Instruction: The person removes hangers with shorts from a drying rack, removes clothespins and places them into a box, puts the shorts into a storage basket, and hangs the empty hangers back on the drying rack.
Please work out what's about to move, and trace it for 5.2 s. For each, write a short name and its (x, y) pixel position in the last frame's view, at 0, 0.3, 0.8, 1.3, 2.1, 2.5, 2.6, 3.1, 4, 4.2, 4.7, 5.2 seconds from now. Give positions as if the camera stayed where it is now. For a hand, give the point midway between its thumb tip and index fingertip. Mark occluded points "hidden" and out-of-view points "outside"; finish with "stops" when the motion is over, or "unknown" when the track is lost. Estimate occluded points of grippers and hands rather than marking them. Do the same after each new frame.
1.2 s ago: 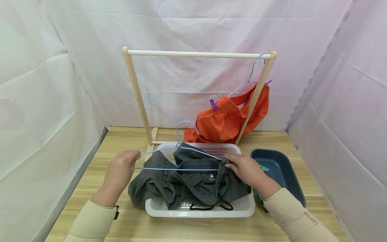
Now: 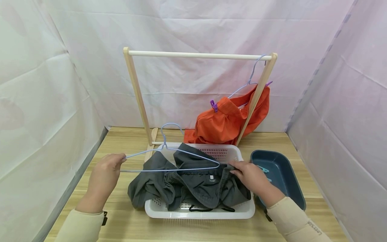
light blue wire hanger: (166, 157) (165, 155) (166, 154) (167, 151) (164, 144) (159, 139) (157, 137) (149, 129) (129, 115) (126, 112) (119, 102) (127, 95)
left hand: (123, 159) (123, 159) (123, 159) (121, 157) (118, 153) (115, 151) (112, 150) (102, 145) (86, 139) (84, 137) (78, 129) (84, 119)
right hand: (230, 170) (230, 175) (228, 180) (224, 183) (226, 174) (236, 167) (240, 167) (253, 169) (252, 190) (251, 193) stops

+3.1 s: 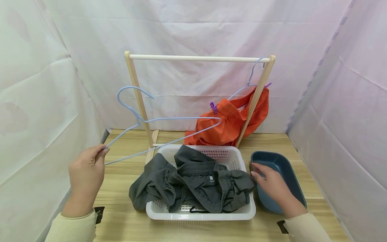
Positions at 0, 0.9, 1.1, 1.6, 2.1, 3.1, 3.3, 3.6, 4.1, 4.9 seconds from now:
light blue wire hanger: (149, 130) (130, 117) (127, 115) (121, 105) (128, 98) (132, 89) (132, 87) (133, 87) (136, 91) (139, 96)
left hand: (103, 147) (88, 141) (86, 139) (80, 132) (86, 121) (93, 107) (93, 105) (95, 104) (98, 106) (102, 111)
right hand: (253, 170) (252, 191) (251, 194) stops

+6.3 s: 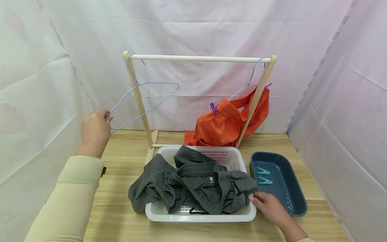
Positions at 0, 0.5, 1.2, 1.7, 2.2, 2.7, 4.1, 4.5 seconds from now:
left hand: (108, 114) (110, 116) (108, 127) (134, 163) (145, 175) (150, 177) (157, 179) (172, 174)
right hand: (250, 199) (250, 199) (253, 196) (262, 190) (247, 189) (240, 191) (241, 185) (234, 181)

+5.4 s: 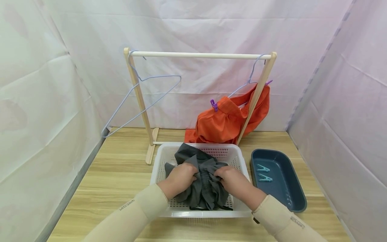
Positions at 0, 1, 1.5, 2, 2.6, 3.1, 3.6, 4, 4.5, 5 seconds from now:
left hand: (194, 180) (191, 187) (190, 188) (189, 188) (189, 187) (187, 183) (187, 171) (187, 155) (186, 141) (189, 132)
right hand: (218, 180) (206, 185) (203, 188) (202, 189) (205, 190) (206, 182) (213, 172) (222, 168) (234, 169) (242, 173)

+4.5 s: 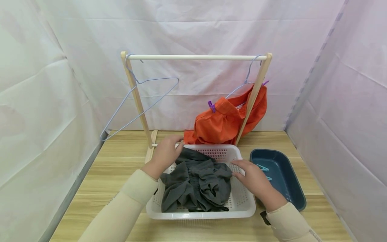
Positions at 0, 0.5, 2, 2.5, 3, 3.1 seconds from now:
left hand: (184, 142) (187, 134) (208, 115) (211, 112) (206, 113) (206, 113)
right hand: (233, 170) (241, 173) (245, 181) stops

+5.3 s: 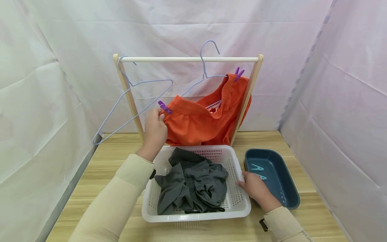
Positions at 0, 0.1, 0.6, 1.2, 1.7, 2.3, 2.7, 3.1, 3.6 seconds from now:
orange shorts: hidden (202, 122) (196, 124) (187, 123) (185, 126) (182, 126) (181, 132) (184, 144) hidden
light blue wire hanger: hidden (202, 83) (192, 85) (180, 81) (176, 81) (164, 76) (161, 82) (170, 102) hidden
purple clothespin: hidden (160, 109) (148, 113) (127, 110) (117, 113) (97, 115) (95, 120) (110, 135) hidden
purple clothespin: hidden (237, 75) (231, 77) (226, 70) (229, 70) (229, 60) (225, 67) (224, 89) hidden

